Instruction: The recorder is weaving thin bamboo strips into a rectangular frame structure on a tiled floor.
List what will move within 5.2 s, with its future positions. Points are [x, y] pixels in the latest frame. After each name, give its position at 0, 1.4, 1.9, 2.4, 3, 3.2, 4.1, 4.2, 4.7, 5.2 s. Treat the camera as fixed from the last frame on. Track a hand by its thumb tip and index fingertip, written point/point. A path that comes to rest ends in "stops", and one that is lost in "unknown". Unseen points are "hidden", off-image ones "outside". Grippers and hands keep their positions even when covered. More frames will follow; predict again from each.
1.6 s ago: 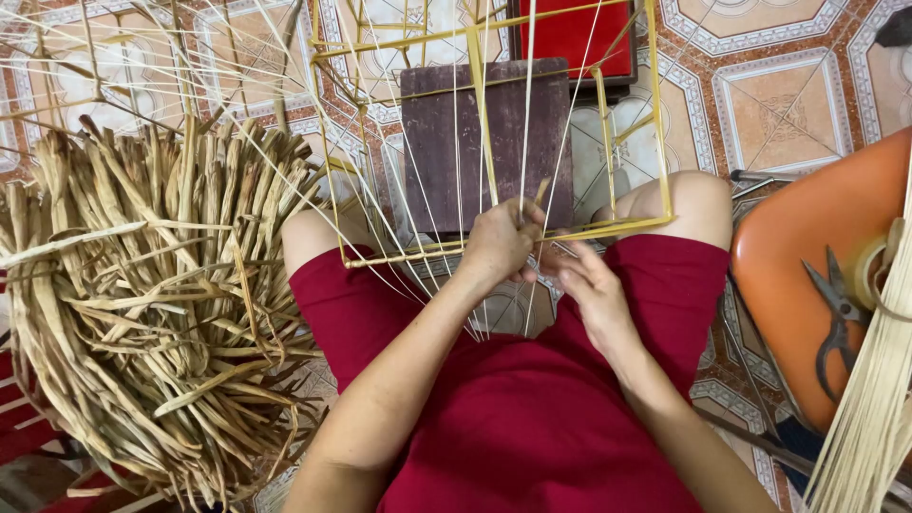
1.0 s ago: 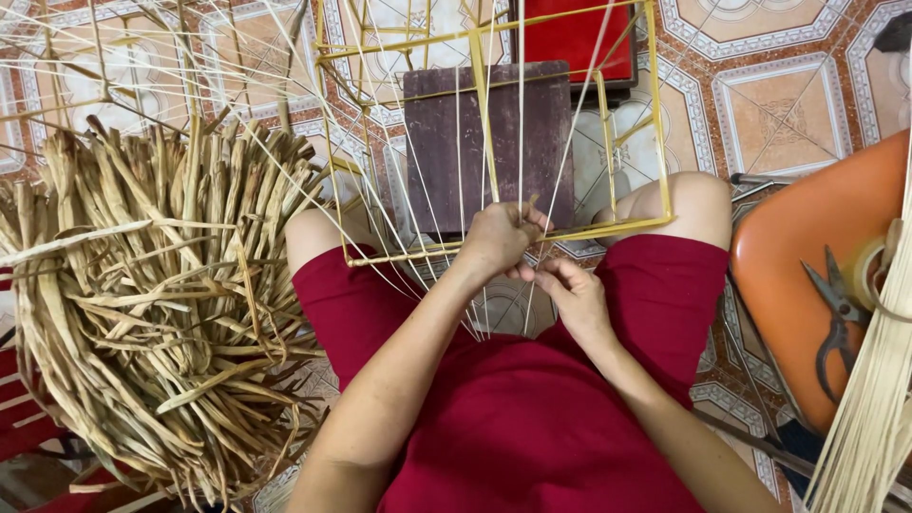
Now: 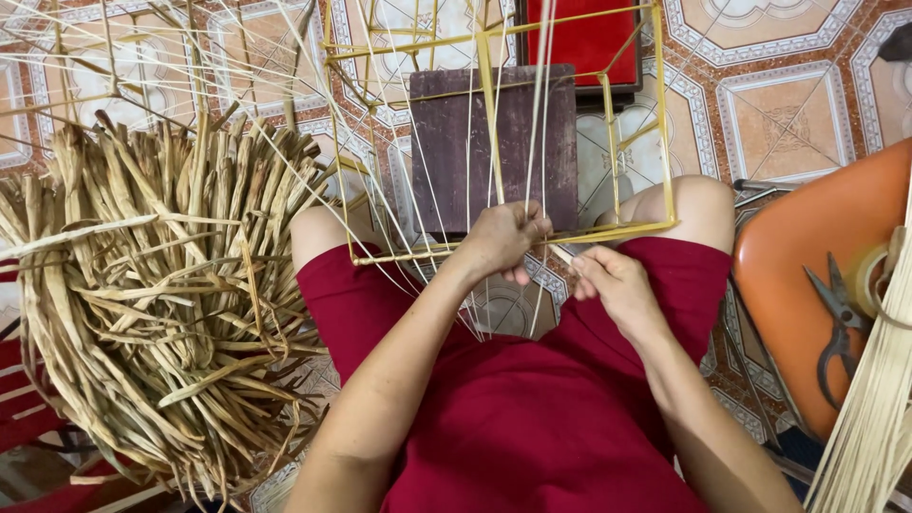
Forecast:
yellow rectangular wire frame: [493, 138] [518, 135] [512, 124] [503, 127] stops
long flat dried fiber strand: [80, 234] [80, 234] [102, 228] [432, 281] [464, 335] [471, 324] [569, 292] [640, 310] [731, 388] [717, 347]
short dried fiber strand: [563, 255] [577, 224] [575, 217] [571, 214] [568, 212] [569, 212] [574, 211] [572, 220] [592, 265] [592, 264]
thin white bamboo strip: [544, 131] [589, 125] [598, 108] [578, 116] [571, 111] [571, 112] [591, 129] [598, 136] [565, 128] [577, 131]
left hand: [546, 223]/[543, 240] [394, 191]/[406, 178] [172, 213]/[148, 211] [451, 293]/[444, 250] [561, 285]/[575, 249] [563, 267]/[575, 244] [560, 235]/[549, 219] [562, 233]/[560, 236] [543, 242]/[560, 235] [547, 246]/[558, 226]
right hand: [579, 260]/[571, 270] [571, 238]/[582, 225] [568, 233]/[579, 225] [567, 222]/[568, 218] [568, 220]/[573, 213] [561, 227]/[567, 220] [632, 218]/[626, 205] [737, 222]/[728, 213] [754, 258]/[750, 248] [670, 236]/[667, 227]

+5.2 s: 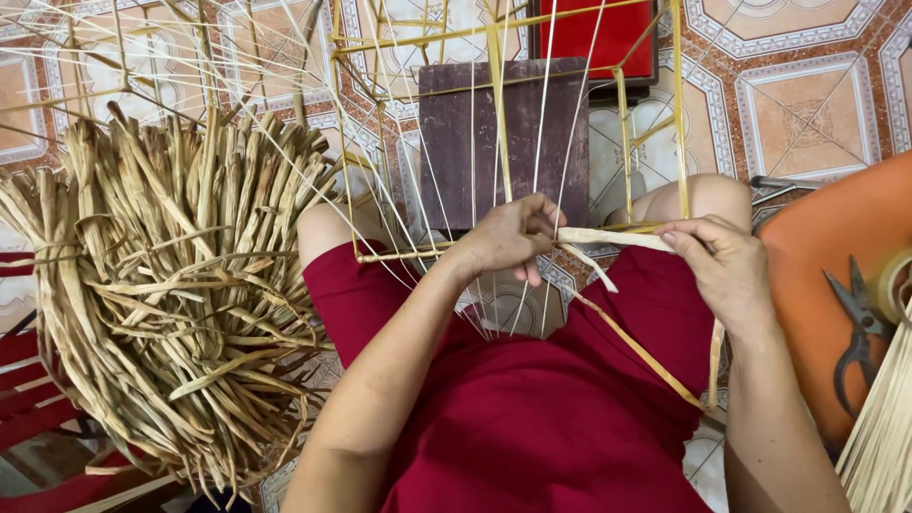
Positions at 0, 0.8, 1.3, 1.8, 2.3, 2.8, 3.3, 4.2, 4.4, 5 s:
long flat dried fiber strand: [715, 349] [740, 313] [743, 302] [753, 301] [744, 291] [730, 390] [684, 158] [588, 74] [572, 74] [583, 278]
short dried fiber strand: [589, 264] [570, 230] [590, 207] [570, 255] [576, 232] [582, 205] hidden hidden hidden hidden
thin white bamboo strip: [573, 128] [574, 128] [575, 127] [572, 130] [608, 151] [605, 133] [586, 126] [567, 129] [564, 129] [552, 129]
left hand: [543, 245]/[555, 225] [565, 233]/[559, 240] [569, 226]/[561, 238] [561, 233]/[559, 240] [574, 232]/[571, 241] [569, 225]/[565, 223] [566, 224]/[563, 223] [566, 222]/[557, 218] [565, 223]/[558, 216] [559, 206]/[555, 233]
right hand: [669, 235]/[666, 226] [577, 217]/[579, 216] [623, 220]/[621, 216] [581, 260]/[576, 261] [609, 235]/[612, 213] [652, 266]/[632, 247] [642, 95]/[637, 88] [578, 242]/[583, 191] [559, 231]/[551, 195] [598, 292]/[586, 300]

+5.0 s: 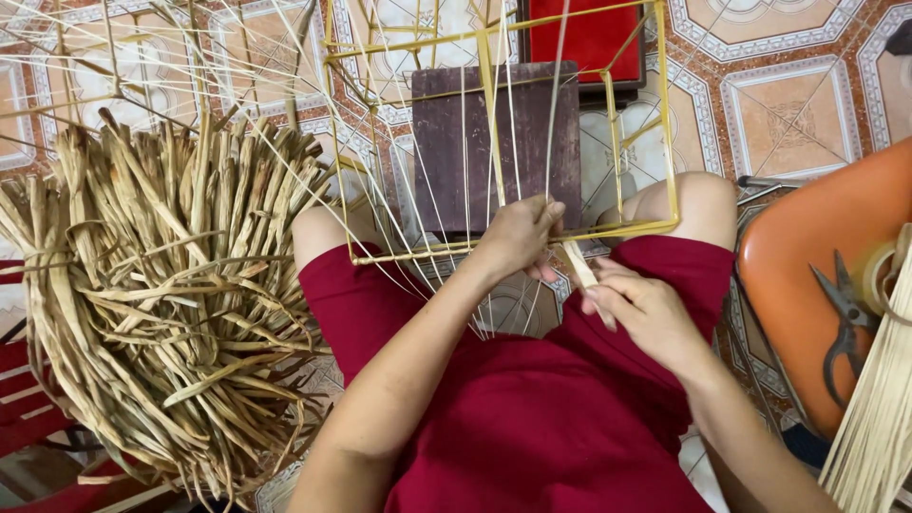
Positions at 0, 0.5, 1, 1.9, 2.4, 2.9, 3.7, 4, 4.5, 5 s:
long flat dried fiber strand: [584, 274] [715, 189] [603, 67] [590, 84] [583, 76] [586, 81] [576, 76] [588, 74] [583, 83] [655, 292]
left hand: [558, 204]/[554, 232] [565, 243]/[570, 221] [568, 225]/[567, 235] [560, 236]/[554, 249] [558, 233]/[545, 240] [558, 217]/[552, 211] [559, 215]/[552, 213] [552, 222]/[546, 215] [557, 223]/[557, 225] [561, 213]/[557, 225]
right hand: [596, 290]/[584, 298] [701, 121]/[656, 133] unknown

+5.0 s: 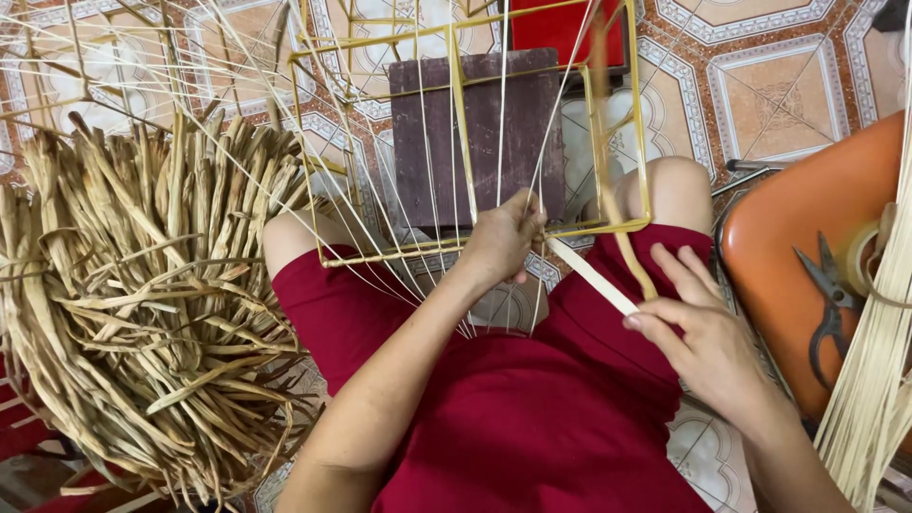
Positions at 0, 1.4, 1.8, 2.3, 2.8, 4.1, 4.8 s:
long flat dried fiber strand: [641, 292] [601, 190] [609, 254] [742, 262] [641, 4] [595, 56] [590, 45]
thin white bamboo strip: [550, 125] [558, 131] [555, 133] [525, 135] [538, 131] stops
thin white bamboo strip: hidden hidden hidden hidden hidden [790, 155] [602, 115]
left hand: [545, 214]/[541, 226] [538, 222]/[543, 220] [548, 235]/[540, 195] [551, 241]/[546, 223] [560, 220]/[551, 232] [561, 214]/[560, 218] [559, 213]/[559, 215]
right hand: [636, 321]/[630, 318] [583, 266]/[573, 259] [592, 291]/[585, 288] [763, 266]/[728, 278] unknown

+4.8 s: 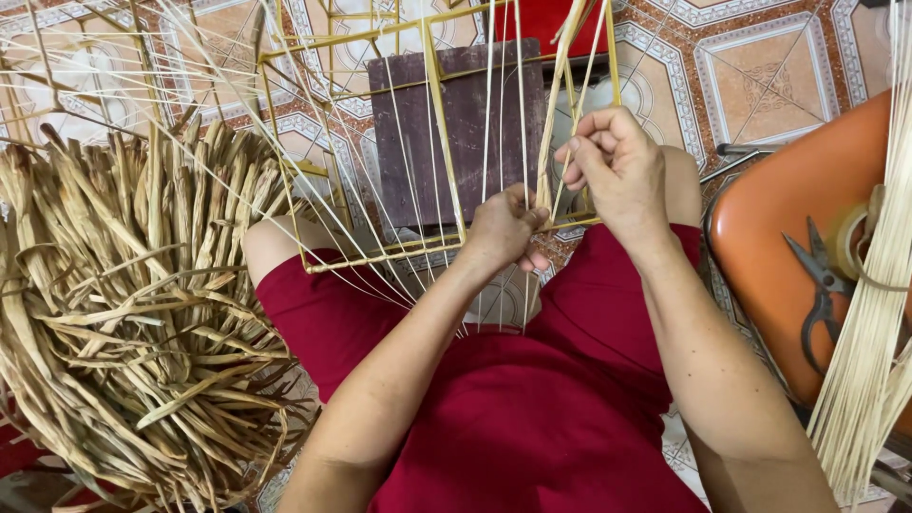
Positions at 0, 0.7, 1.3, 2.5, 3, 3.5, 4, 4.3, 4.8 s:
long flat dried fiber strand: [567, 36] [570, 42] [579, 246] [572, 211] [683, 284] [729, 119] [709, 131] [705, 138] [702, 135]
thin white bamboo strip: [523, 125] [521, 123] [512, 123] [507, 123] [484, 122] [531, 125] stops
thin white bamboo strip: [581, 107] [570, 123] [560, 123] [572, 124] [549, 124] [568, 118] [579, 119] stops
left hand: [545, 209]/[544, 211] [538, 213]/[533, 210] [554, 212]/[555, 223] [560, 225]/[552, 234] [543, 218]/[550, 216] [575, 229]/[572, 219] [576, 218]/[576, 235] stops
right hand: [579, 138]/[577, 134] [551, 235]/[553, 183] [580, 248]/[572, 252] [587, 259]/[583, 225] [669, 260]/[666, 280] [773, 92]/[712, 91] [910, 269]/outside outside outside

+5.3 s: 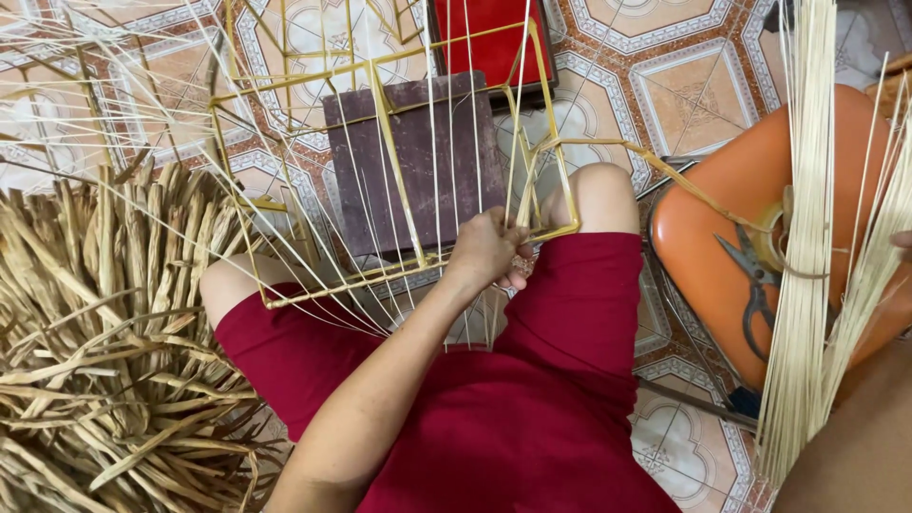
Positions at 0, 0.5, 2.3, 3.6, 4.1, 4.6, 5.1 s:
thin white bamboo strip: hidden hidden hidden hidden hidden [722, 161] [537, 135]
right hand: [909, 247]/[883, 257] [862, 258]/[864, 258] unknown

